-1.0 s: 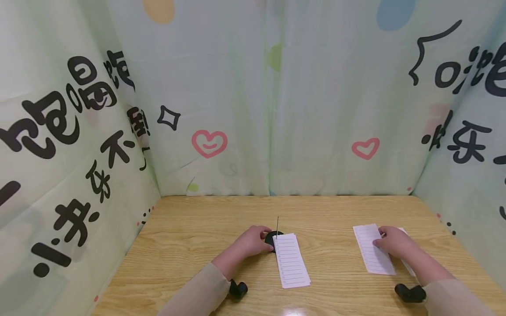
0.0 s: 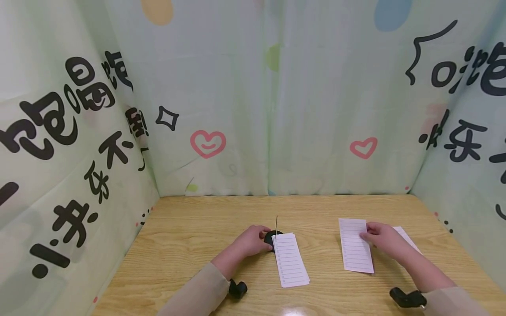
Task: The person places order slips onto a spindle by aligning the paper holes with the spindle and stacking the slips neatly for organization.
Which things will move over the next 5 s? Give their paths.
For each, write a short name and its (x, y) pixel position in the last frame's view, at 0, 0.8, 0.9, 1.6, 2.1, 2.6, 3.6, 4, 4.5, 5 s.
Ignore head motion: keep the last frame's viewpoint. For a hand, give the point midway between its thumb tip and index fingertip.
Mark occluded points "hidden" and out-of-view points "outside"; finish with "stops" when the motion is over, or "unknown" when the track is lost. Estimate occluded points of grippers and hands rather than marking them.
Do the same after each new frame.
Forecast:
white lined order slip: (356, 246) (327, 237) (323, 236) (303, 236) (295, 238) (292, 238) stops
left hand: (278, 238) (278, 237) (278, 237) (278, 238) (278, 231) (280, 215) (285, 212) (284, 212) (282, 214) (279, 214)
right hand: (366, 232) (338, 227) (334, 226) (315, 225) (307, 226) (303, 224) stops

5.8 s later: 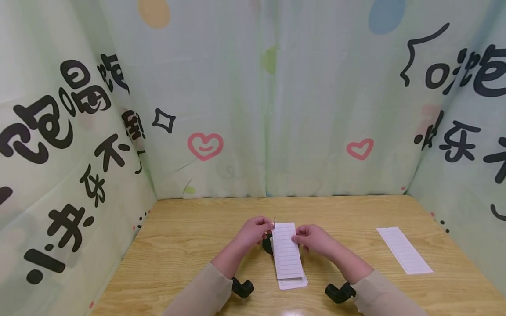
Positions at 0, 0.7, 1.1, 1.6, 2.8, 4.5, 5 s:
white lined order slip: (287, 250) (291, 260) (291, 262) stops
left hand: (280, 225) (279, 235) (277, 235) (274, 237) stops
right hand: (299, 238) (301, 246) (302, 247) (312, 246) (372, 237) unknown

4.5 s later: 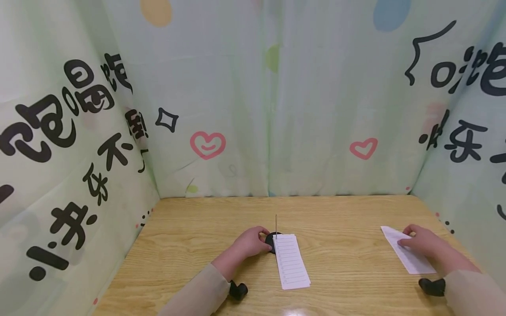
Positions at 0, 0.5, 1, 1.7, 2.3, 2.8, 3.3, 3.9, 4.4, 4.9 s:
white lined order slip: hidden (407, 253) (398, 254) (372, 247) (341, 243) (318, 241) (300, 237) (294, 237) stops
left hand: (277, 239) (277, 240) (277, 240) (277, 240) (277, 239) (277, 239) (277, 239) (276, 230) (282, 209) (284, 209)

